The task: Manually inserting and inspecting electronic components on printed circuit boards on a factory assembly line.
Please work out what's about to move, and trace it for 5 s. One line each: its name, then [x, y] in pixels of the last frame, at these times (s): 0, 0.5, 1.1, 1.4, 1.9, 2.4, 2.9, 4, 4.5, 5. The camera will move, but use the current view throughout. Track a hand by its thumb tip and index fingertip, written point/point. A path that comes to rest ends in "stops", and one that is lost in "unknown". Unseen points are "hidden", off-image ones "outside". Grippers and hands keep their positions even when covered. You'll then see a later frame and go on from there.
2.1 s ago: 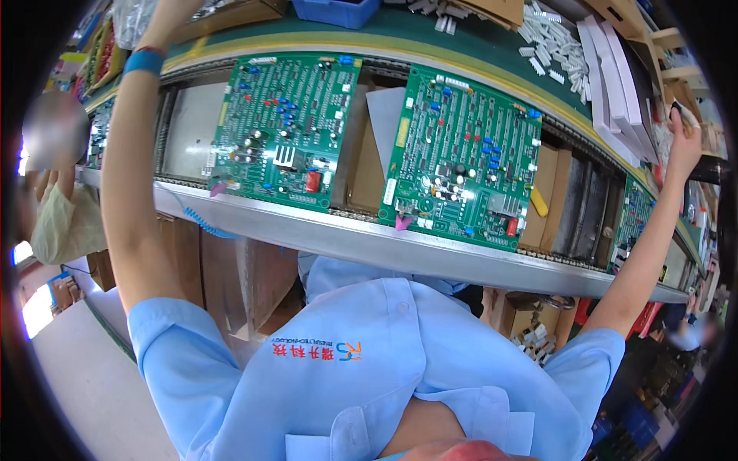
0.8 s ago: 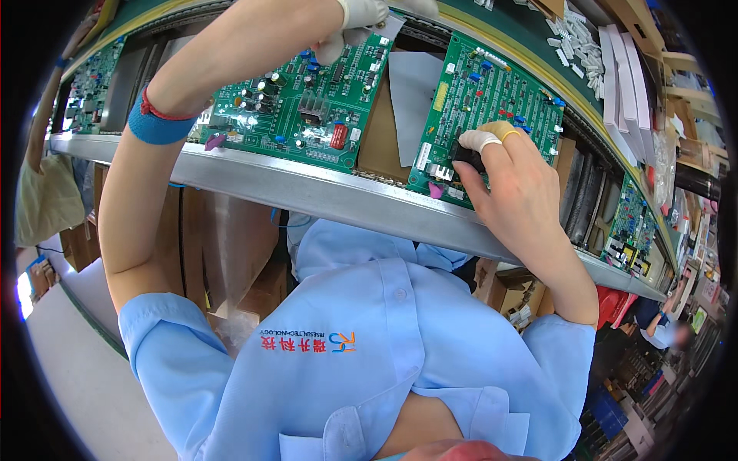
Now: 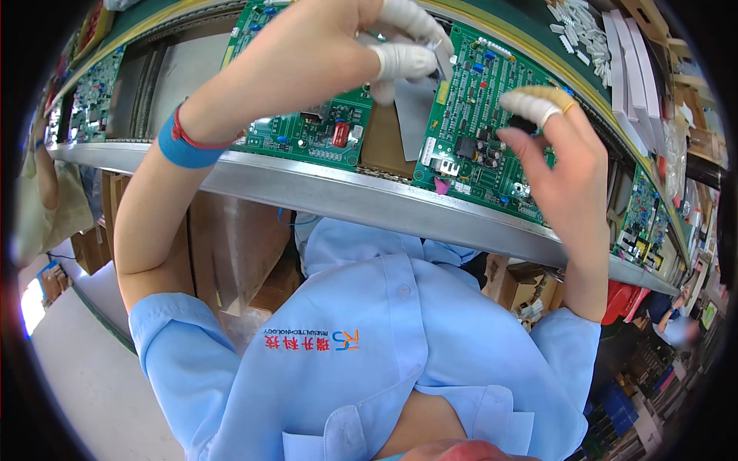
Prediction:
black box-shaped component: [522, 123] [560, 116] [557, 117] [555, 116] [553, 115] [542, 105] [260, 83] [252, 102] stops
small aluminium heat sink: [441, 60] [446, 134] hidden hidden hidden [464, 153] stops
small aluminium heat sink: hidden hidden hidden hidden hidden hidden hidden [193, 49] [231, 95] [244, 100]
left hand: [432, 65]/[435, 61] [426, 143]/[444, 126] [434, 155]/[453, 141] [440, 151]/[456, 136] [441, 154]/[444, 142] outside outside [193, 57]/[188, 51] [225, 106]/[227, 93] [226, 109]/[229, 94]
right hand: [508, 133]/[511, 105] [548, 124]/[552, 95] [546, 124]/[550, 95] [549, 120]/[551, 93] [556, 130]/[558, 98] [535, 118]/[541, 89] [279, 84]/[260, 65] [301, 67]/[281, 34] [449, 86]/[435, 45] [465, 97]/[455, 63]

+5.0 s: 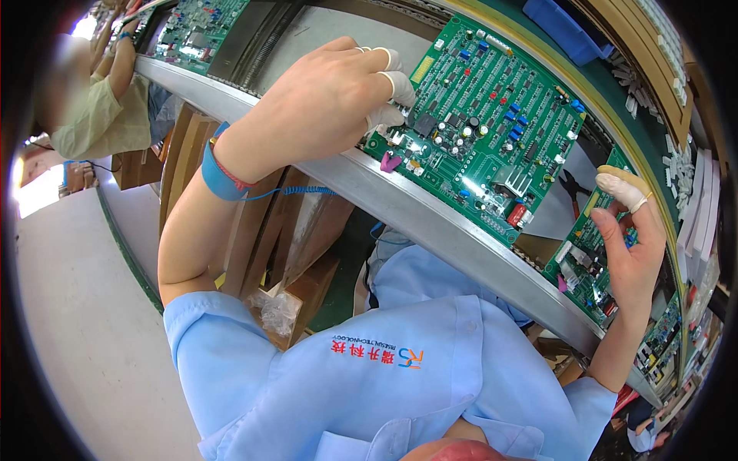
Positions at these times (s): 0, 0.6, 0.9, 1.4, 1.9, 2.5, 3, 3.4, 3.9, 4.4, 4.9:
small aluminium heat sink: [406, 114] [406, 127] [407, 134] stops
yellow and black transformer: hidden hidden hidden hidden hidden hidden hidden hidden hidden [125, 111] [247, 194]
left hand: [380, 112]/[391, 99] [371, 109]/[401, 103] [355, 41]/[368, 24] [381, 127]/[373, 57] [358, 84]/[348, 43] [253, 118]/[243, 98] [183, 211]/[174, 223] [186, 220]/[184, 212] [149, 223]/[152, 214] [124, 94]/[138, 75] [179, 216]/[288, 87]
right hand: [596, 211]/[604, 183] [609, 214]/[617, 185] [633, 226]/[643, 201] [646, 237]/[656, 216] [648, 238]/[656, 220] [659, 201]/[661, 179] [666, 214]/[669, 195] [678, 286]/[686, 275] [618, 390]/[622, 387] [544, 372]/[549, 374] [553, 366]/[554, 369]

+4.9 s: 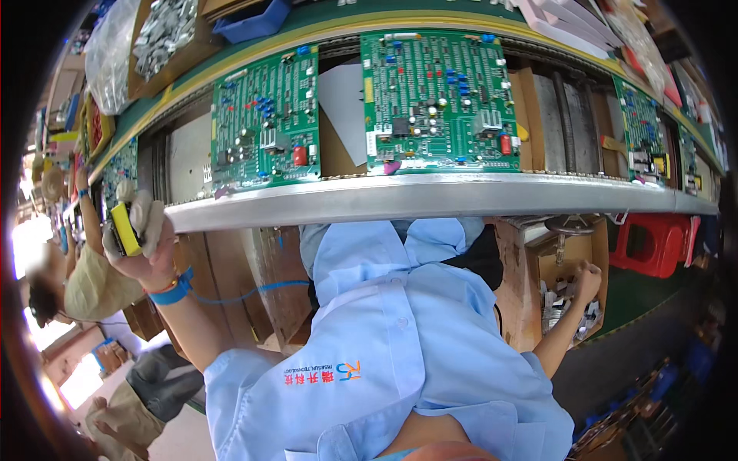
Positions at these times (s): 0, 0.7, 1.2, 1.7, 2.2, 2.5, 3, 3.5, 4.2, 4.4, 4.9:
yellow and black transformer: [125, 228] [196, 127] [149, 307] [187, 324] hidden hidden hidden hidden hidden hidden hidden
heat sink with black transistor: hidden [573, 88] [541, 19] [519, 6] outside outside outside outside outside stops
left hand: [106, 238]/[122, 191] [166, 152]/[212, 79] [155, 307]/[143, 300] [181, 315]/[179, 309] [137, 294]/[129, 287] [126, 220]/[118, 205] [164, 135]/[161, 113] [182, 64]/[187, 40] [189, 50]/[196, 33] [196, 49]/[204, 32] [222, 36]/[231, 22]
right hand: [583, 262]/[589, 264] [594, 94]/[582, 53] [554, 11]/outside [536, 7]/outside outside outside [455, 0]/outside [435, 2]/outside outside outside [592, 0]/outside

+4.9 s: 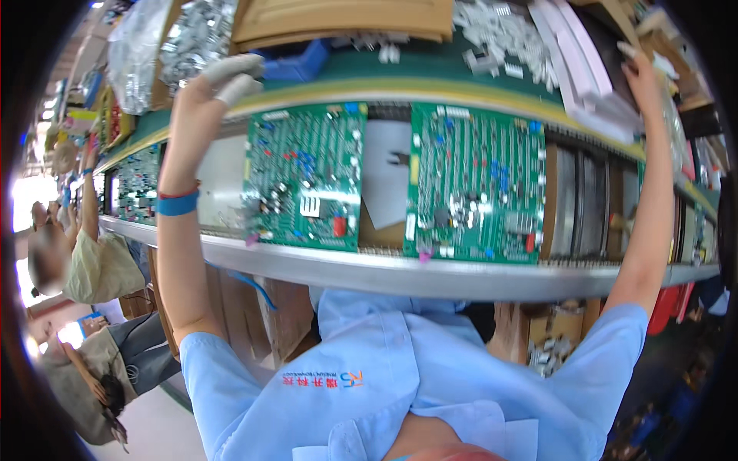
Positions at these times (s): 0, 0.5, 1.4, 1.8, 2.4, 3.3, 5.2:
black cylindrical capacitor: hidden hidden hidden hidden [511, 227] [455, 234] hidden
white plastic connectors: hidden outside hidden hidden hidden [378, 204] hidden
left hand: [247, 79]/[256, 60] outside outside outside [412, 171]/[407, 136] [404, 215]/[413, 193] [266, 184]/[274, 167]

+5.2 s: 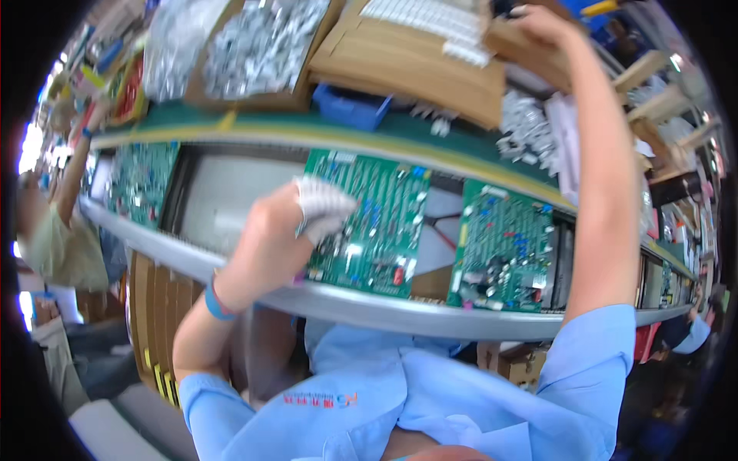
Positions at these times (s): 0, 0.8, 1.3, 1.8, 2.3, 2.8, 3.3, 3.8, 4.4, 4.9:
black cylindrical capacitor: [506, 10] hidden hidden [486, 203] [339, 256] [306, 263] [309, 271] [313, 268] [320, 266] [320, 266]
left hand: [336, 223]/[352, 209] [310, 266]/[339, 234] [314, 265]/[341, 238] [322, 268]/[350, 254] [255, 256]/[238, 226] [247, 255]/[240, 230] [245, 253]/[241, 235] [242, 252]/[233, 244] [242, 250]/[240, 239] [246, 244]/[239, 239]

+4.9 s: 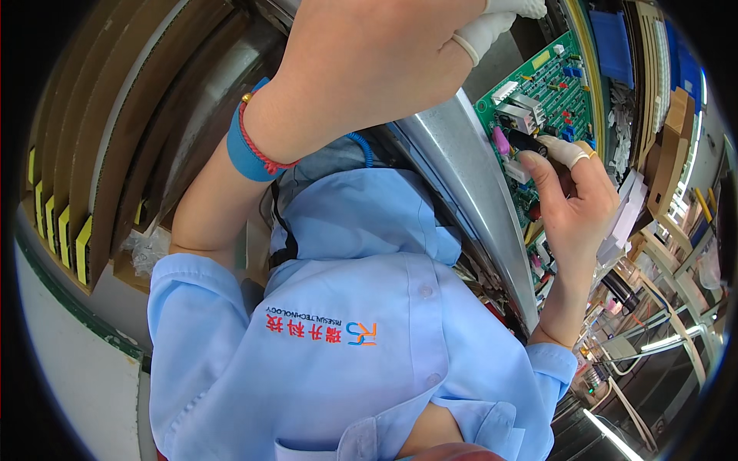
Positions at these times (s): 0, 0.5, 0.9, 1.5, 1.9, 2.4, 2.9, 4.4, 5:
heat sink with black transistor: hidden hidden hidden hidden [493, 329] [549, 259] [550, 253] [547, 249] [544, 226]
left hand: [506, 15]/[544, 14] outside outside outside outside outside outside outside unknown
right hand: [525, 159]/[544, 141] [583, 179]/[594, 196] [605, 306]/[600, 304] [430, 302]/[433, 305] [496, 330]/[500, 328] [543, 271]/[563, 262] [547, 263]/[560, 257] [546, 259]/[557, 245] [542, 237]/[557, 221]

